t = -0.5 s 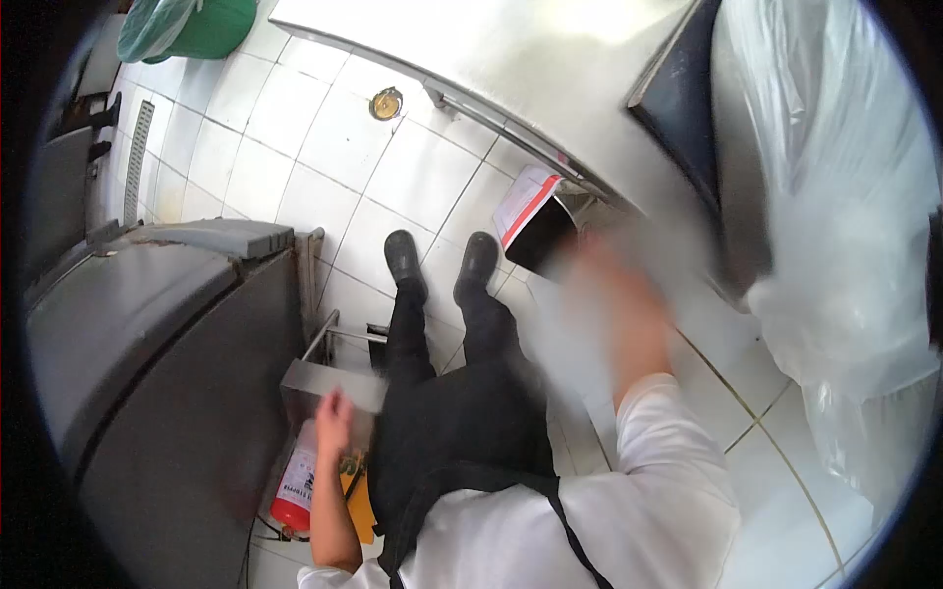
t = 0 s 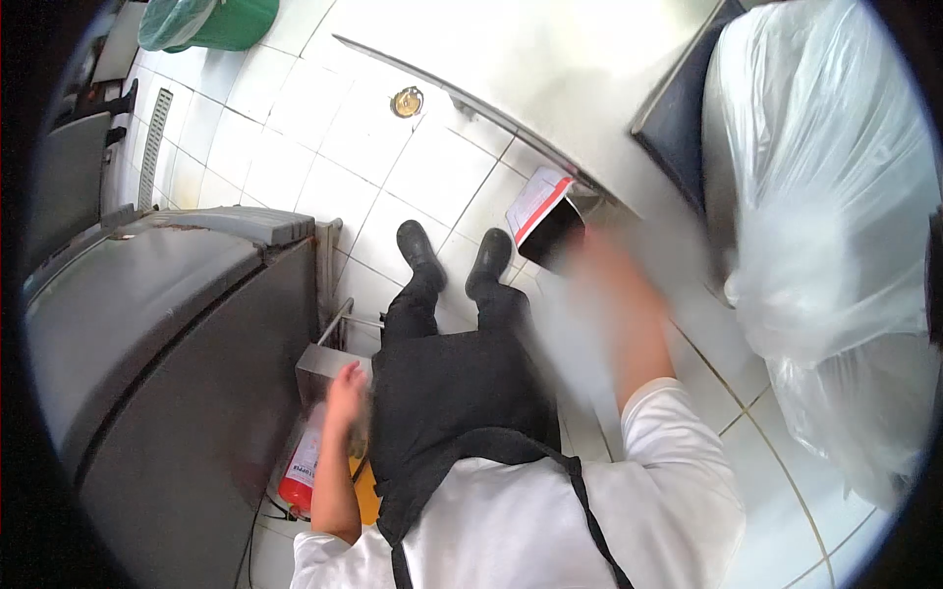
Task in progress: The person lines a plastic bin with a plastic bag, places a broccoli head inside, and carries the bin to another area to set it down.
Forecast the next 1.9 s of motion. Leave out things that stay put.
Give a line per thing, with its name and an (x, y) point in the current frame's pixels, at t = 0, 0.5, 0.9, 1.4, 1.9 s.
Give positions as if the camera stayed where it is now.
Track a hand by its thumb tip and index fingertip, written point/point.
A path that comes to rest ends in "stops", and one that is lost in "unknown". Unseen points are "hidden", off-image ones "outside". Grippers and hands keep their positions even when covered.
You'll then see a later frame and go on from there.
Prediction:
open rectangular metal tin with white and red label: (550, 222) (526, 206) (473, 187) (380, 150) (275, 98)
left hand: (361, 376)/(357, 366) (321, 361)/(324, 356) (300, 339)/(307, 336) (306, 344)/(312, 339) (266, 282)/(267, 275)
right hand: (585, 230)/(589, 240) (578, 214)/(580, 223) (512, 183)/(515, 195) (394, 131)/(402, 140) (266, 79)/(273, 87)

